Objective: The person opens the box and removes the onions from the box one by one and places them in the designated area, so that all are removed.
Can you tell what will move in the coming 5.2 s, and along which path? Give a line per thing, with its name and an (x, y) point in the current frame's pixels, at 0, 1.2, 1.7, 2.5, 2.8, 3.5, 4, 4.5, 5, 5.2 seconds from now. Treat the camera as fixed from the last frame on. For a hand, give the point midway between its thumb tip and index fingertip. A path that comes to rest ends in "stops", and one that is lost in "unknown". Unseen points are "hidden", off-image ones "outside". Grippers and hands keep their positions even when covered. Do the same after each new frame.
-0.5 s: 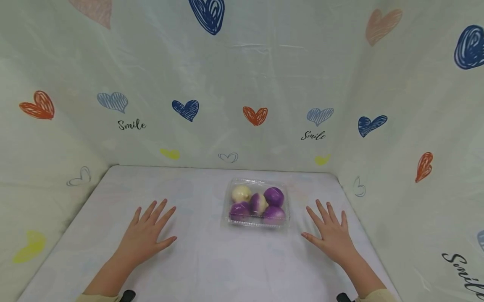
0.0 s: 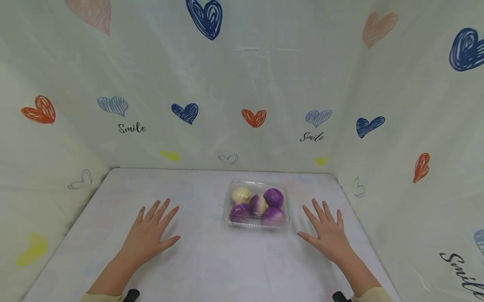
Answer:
clear plastic clamshell box: (256, 206) (256, 206) (256, 206) (256, 206) (256, 206) (256, 206) (254, 208) (247, 211) (244, 212) (243, 212)
half-white, half-purple onion: (258, 205) (258, 205) (258, 205) (258, 205) (258, 205) (258, 205) (258, 205) (248, 209) stops
left hand: (173, 225) (207, 227) (211, 224) (219, 223) (219, 223) (218, 220) (219, 226) (212, 230) (209, 234) (211, 236)
right hand: (300, 222) (268, 221) (249, 223) (228, 225) (227, 225) (228, 227) (226, 233) (219, 237) (216, 243) (216, 246)

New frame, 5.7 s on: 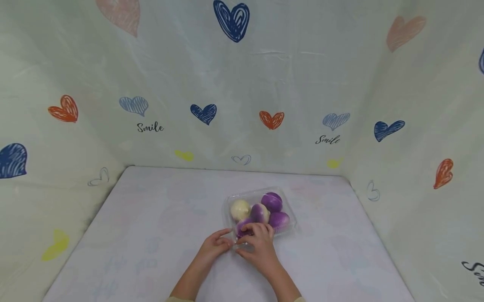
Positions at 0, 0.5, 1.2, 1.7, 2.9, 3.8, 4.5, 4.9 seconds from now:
clear plastic clamshell box: (259, 214) (258, 214) (259, 214) (259, 213) (261, 211) (253, 211) (239, 214) (232, 214)
half-white, half-purple onion: (259, 213) (259, 214) (260, 213) (260, 213) (262, 209) (254, 209) (240, 213) (235, 213)
left hand: (229, 240) (231, 241) (232, 244) (233, 244) (234, 238) (221, 231) (200, 230) (191, 229)
right hand: (234, 251) (236, 253) (236, 253) (235, 251) (235, 243) (236, 240) (258, 238) (258, 242)

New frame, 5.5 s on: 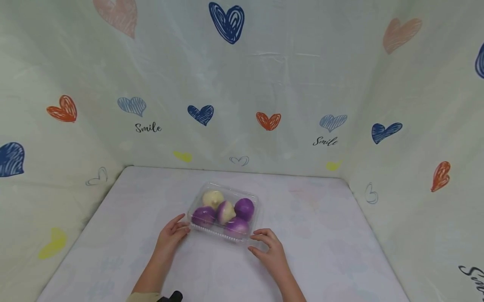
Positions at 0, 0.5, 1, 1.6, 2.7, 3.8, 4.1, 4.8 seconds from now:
left hand: (182, 224) (181, 223) (195, 236) (217, 247) (236, 254) (234, 248) (234, 246) (233, 241)
right hand: (246, 246) (243, 246) (242, 248) (242, 249) (242, 248) (237, 248) (236, 246) (235, 241)

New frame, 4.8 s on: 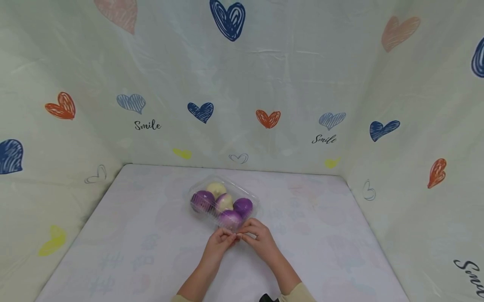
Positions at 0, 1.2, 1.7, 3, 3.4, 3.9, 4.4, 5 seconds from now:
clear plastic clamshell box: (222, 206) (222, 205) (222, 205) (210, 214) (206, 214) stops
half-white, half-purple onion: (224, 204) (225, 203) (224, 204) (212, 214) (209, 214) (204, 216) stops
left hand: (233, 237) (227, 235) (225, 237) (176, 234) (166, 234) (161, 235) (157, 230) (159, 231)
right hand: (235, 238) (233, 238) (233, 239) (233, 243) (231, 238) (232, 227) (236, 211) (236, 192)

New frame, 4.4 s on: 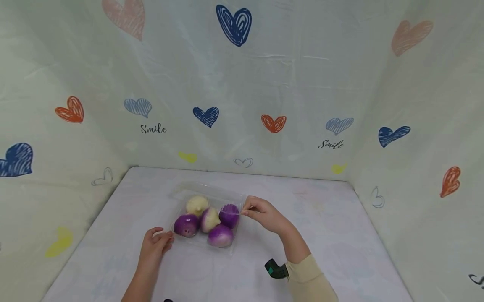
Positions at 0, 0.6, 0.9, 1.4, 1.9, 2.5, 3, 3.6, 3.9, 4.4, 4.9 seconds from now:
left hand: (161, 233) (163, 234) (164, 236) (165, 236) (162, 239) (162, 241) (162, 242) (162, 242) stops
right hand: (240, 216) (240, 197) (242, 186) (244, 172) (241, 165) (241, 156) (239, 157) (236, 163) (234, 170) (226, 187) (215, 202)

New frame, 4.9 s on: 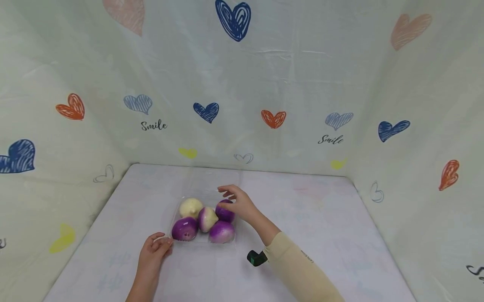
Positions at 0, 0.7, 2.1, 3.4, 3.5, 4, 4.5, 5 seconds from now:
half-white, half-purple onion: (207, 219) (207, 219) (207, 216) (247, 200) (249, 201) (258, 204) stops
left hand: (162, 240) (163, 240) (163, 238) (173, 237) stops
right hand: (215, 198) (203, 212) (203, 216) (244, 199) (247, 199) (256, 202) stops

